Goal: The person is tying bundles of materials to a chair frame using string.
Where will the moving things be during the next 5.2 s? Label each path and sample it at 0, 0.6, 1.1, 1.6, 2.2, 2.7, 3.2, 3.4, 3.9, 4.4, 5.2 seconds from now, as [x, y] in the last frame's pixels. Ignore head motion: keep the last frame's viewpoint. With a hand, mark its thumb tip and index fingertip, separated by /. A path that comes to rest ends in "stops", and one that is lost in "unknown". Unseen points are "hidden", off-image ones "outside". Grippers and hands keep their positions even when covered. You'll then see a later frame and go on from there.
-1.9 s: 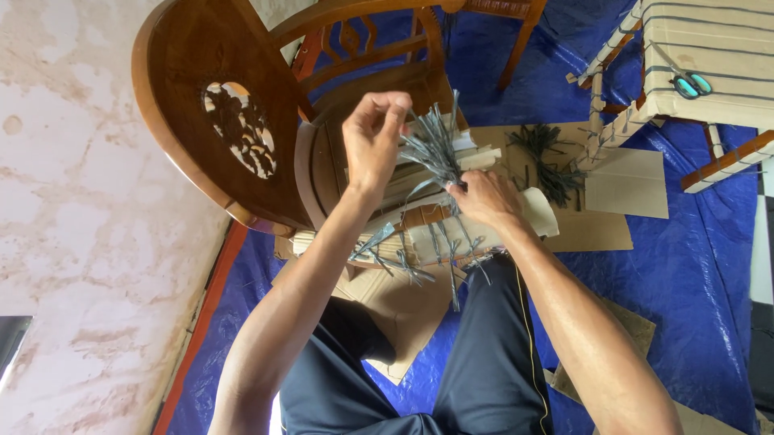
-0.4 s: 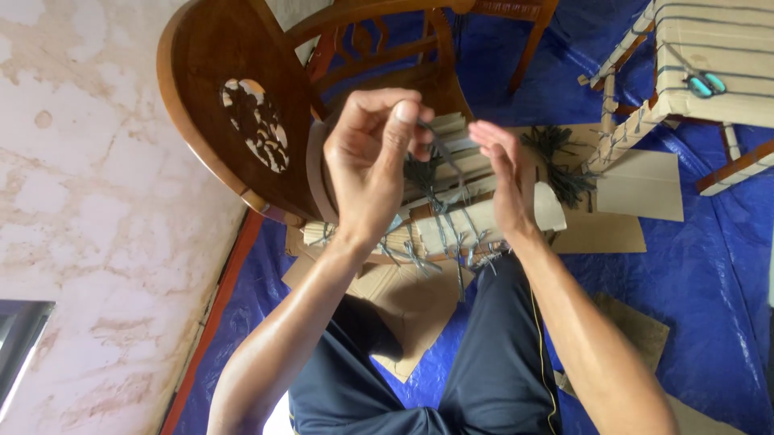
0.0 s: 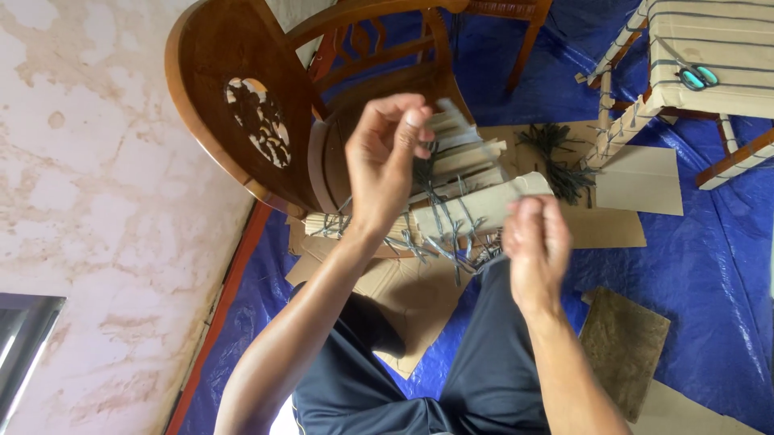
grey plastic string strand: [481, 147] [483, 326] [473, 259] [474, 252] [467, 254] [490, 233] [487, 237] [483, 213] [506, 215] [497, 229] [502, 217]
left hand: [419, 115]/[423, 105] [485, 231]/[465, 181] [481, 233]/[466, 186] [508, 207]/[472, 187] [471, 181]/[464, 192] [485, 187]/[483, 183] [477, 182]/[483, 180] [477, 191]/[488, 185] [488, 208]/[502, 202] [500, 232]/[516, 226] [494, 213]/[490, 209]
right hand: [519, 205]/[502, 215] [488, 282]/[488, 284] [478, 230]/[479, 237] [480, 228]/[479, 232] [471, 225]/[479, 240] [500, 243]/[498, 237] [497, 240]/[494, 225] [503, 232]/[498, 226] [511, 222]/[503, 219] [501, 229]/[491, 206] [500, 225]/[497, 219]

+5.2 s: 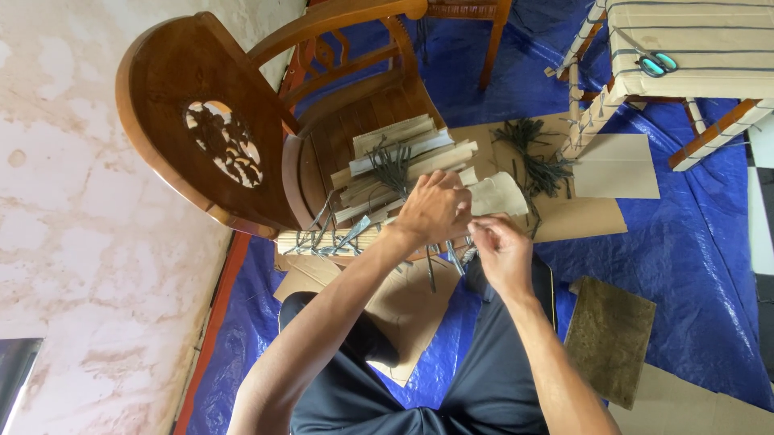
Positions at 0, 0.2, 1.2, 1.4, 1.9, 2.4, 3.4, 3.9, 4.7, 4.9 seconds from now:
grey plastic string strand: [474, 220] [471, 222] [465, 220] [461, 219] [476, 228] [469, 234] [475, 214] [481, 213] [475, 201] [472, 199]
left hand: [466, 217]/[463, 213] [470, 209]/[454, 212] [460, 187]/[460, 187] [456, 182]/[453, 186] [454, 213]/[455, 214] [458, 208]/[451, 214] [456, 223]/[461, 223] [480, 215]/[480, 207] [456, 219]/[460, 210] [458, 221]/[458, 212]
right hand: [473, 228]/[470, 223] [474, 228]/[470, 221] [470, 248]/[472, 243] [466, 253]/[469, 252] [487, 224]/[484, 224] [463, 236]/[467, 223] [472, 219]/[470, 217] [464, 227]/[464, 217] [469, 213]/[476, 212] [470, 214]/[471, 210]

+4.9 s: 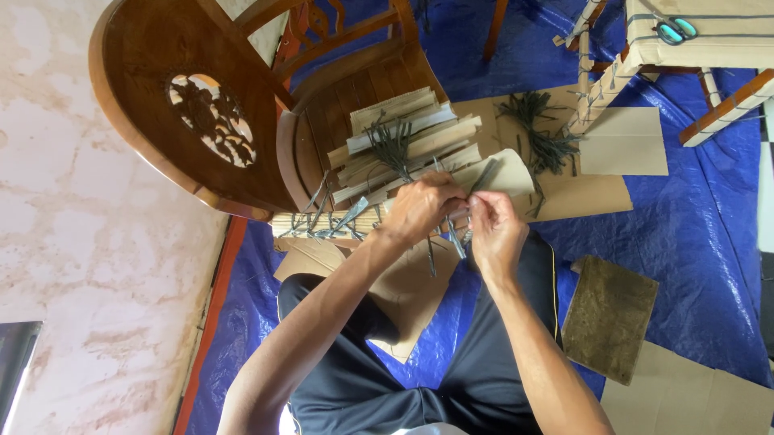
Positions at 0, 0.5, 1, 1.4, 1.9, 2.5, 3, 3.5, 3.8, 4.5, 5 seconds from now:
bundle of grey plastic strings: [392, 146] [392, 146] [392, 146] [392, 146] [392, 146] [392, 146] [392, 146] [392, 146] [392, 146] [394, 115] [391, 113]
grey plastic string strand: [476, 184] [472, 183] [467, 194] [465, 190] [463, 186] [474, 190] [462, 177] stops
left hand: [461, 206]/[461, 197] [459, 205]/[460, 197] [447, 195]/[443, 161] [457, 217]/[450, 199] [453, 209]/[449, 202] [447, 214]/[450, 206] [437, 182]/[429, 167] [421, 181]/[413, 182] [427, 185]/[416, 189] [403, 146]/[403, 140] [365, 127]/[361, 122]
right hand: [473, 199]/[474, 195] [470, 207]/[471, 197] [468, 208]/[464, 204] [467, 207]/[463, 212] [469, 197]/[467, 194] [476, 179]/[478, 191] [492, 160]/[500, 162] [461, 143]/[462, 146] [459, 150]/[461, 151] [408, 156]/[418, 130] [414, 151]/[412, 142]

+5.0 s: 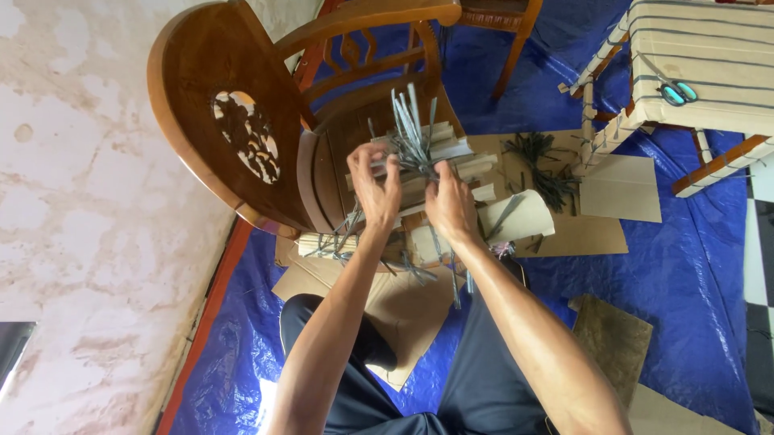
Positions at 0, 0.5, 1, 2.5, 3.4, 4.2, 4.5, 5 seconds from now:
bundle of grey plastic strings: [415, 145] [405, 151] [398, 172] [421, 168] [440, 151] [425, 170] stops
grey plastic string strand: hidden hidden hidden [357, 164] [312, 150] [414, 167] [617, 160] [505, 302]
left hand: [394, 157]/[389, 152] [392, 151]/[387, 145] [386, 151]/[369, 144] [323, 162]/[325, 151] [320, 165]/[310, 152] [416, 167]/[418, 167] [426, 180]/[425, 173] [495, 213]/[491, 219]
right hand: [435, 184]/[434, 176] [429, 188]/[425, 175] [422, 188]/[417, 172] [438, 190]/[436, 176] [435, 179]/[438, 175] [424, 177]/[419, 177] [595, 171]/[581, 164] [517, 263]/[510, 259]

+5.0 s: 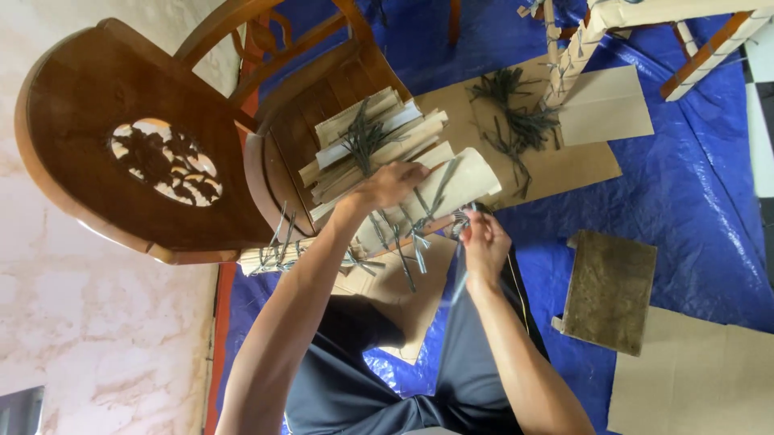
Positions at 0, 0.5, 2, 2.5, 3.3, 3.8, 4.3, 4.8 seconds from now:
grey plastic string strand: [463, 260] [454, 249] [441, 174] [466, 190] [462, 196] [454, 203] [458, 204] [456, 198]
left hand: [428, 172]/[431, 178] [437, 169]/[443, 174] [435, 142]/[436, 145] [447, 203]/[449, 198] [458, 177]/[457, 183] [454, 193]/[438, 206] [461, 198]/[457, 193] [444, 182]/[443, 182]
right hand: [468, 217]/[461, 215] [457, 198]/[448, 202] [458, 230]/[452, 210] [469, 202]/[467, 196] [460, 206]/[455, 204] [457, 208]/[467, 202] [455, 208]/[463, 205] [459, 212]/[464, 211]

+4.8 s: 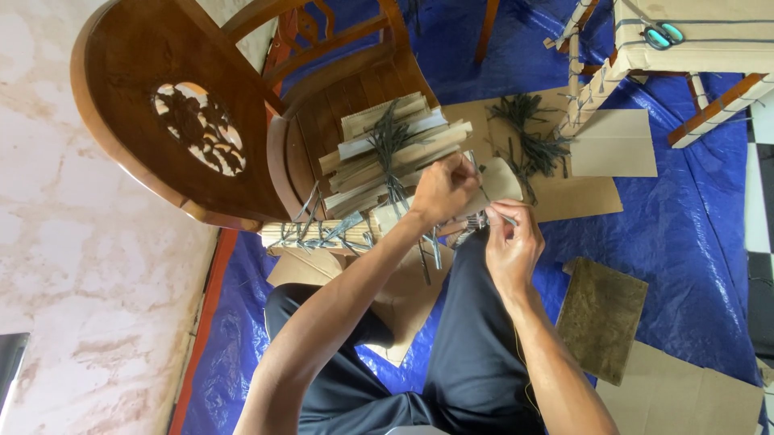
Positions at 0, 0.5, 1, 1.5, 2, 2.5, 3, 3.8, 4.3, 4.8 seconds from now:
grey plastic string strand: [486, 196] [484, 200] [484, 199] [482, 197] [482, 205] [489, 182] [495, 175] [490, 175] [487, 177] [477, 181]
left hand: [475, 180]/[474, 180] [473, 171]/[478, 174] [476, 171]/[473, 171] [468, 172]/[469, 169] [476, 215]/[478, 204] [478, 186]/[482, 179] [476, 189]/[481, 182] [472, 191]/[474, 188] [468, 193]/[470, 190] [465, 185]/[463, 167]
right hand: [489, 208]/[494, 207] [497, 219]/[493, 219] [488, 219]/[492, 206] [488, 217]/[487, 214] [488, 189]/[492, 181] [481, 193]/[476, 185] [483, 188]/[479, 188] [484, 192]/[486, 183] [485, 197]/[486, 188] [480, 199]/[477, 201]

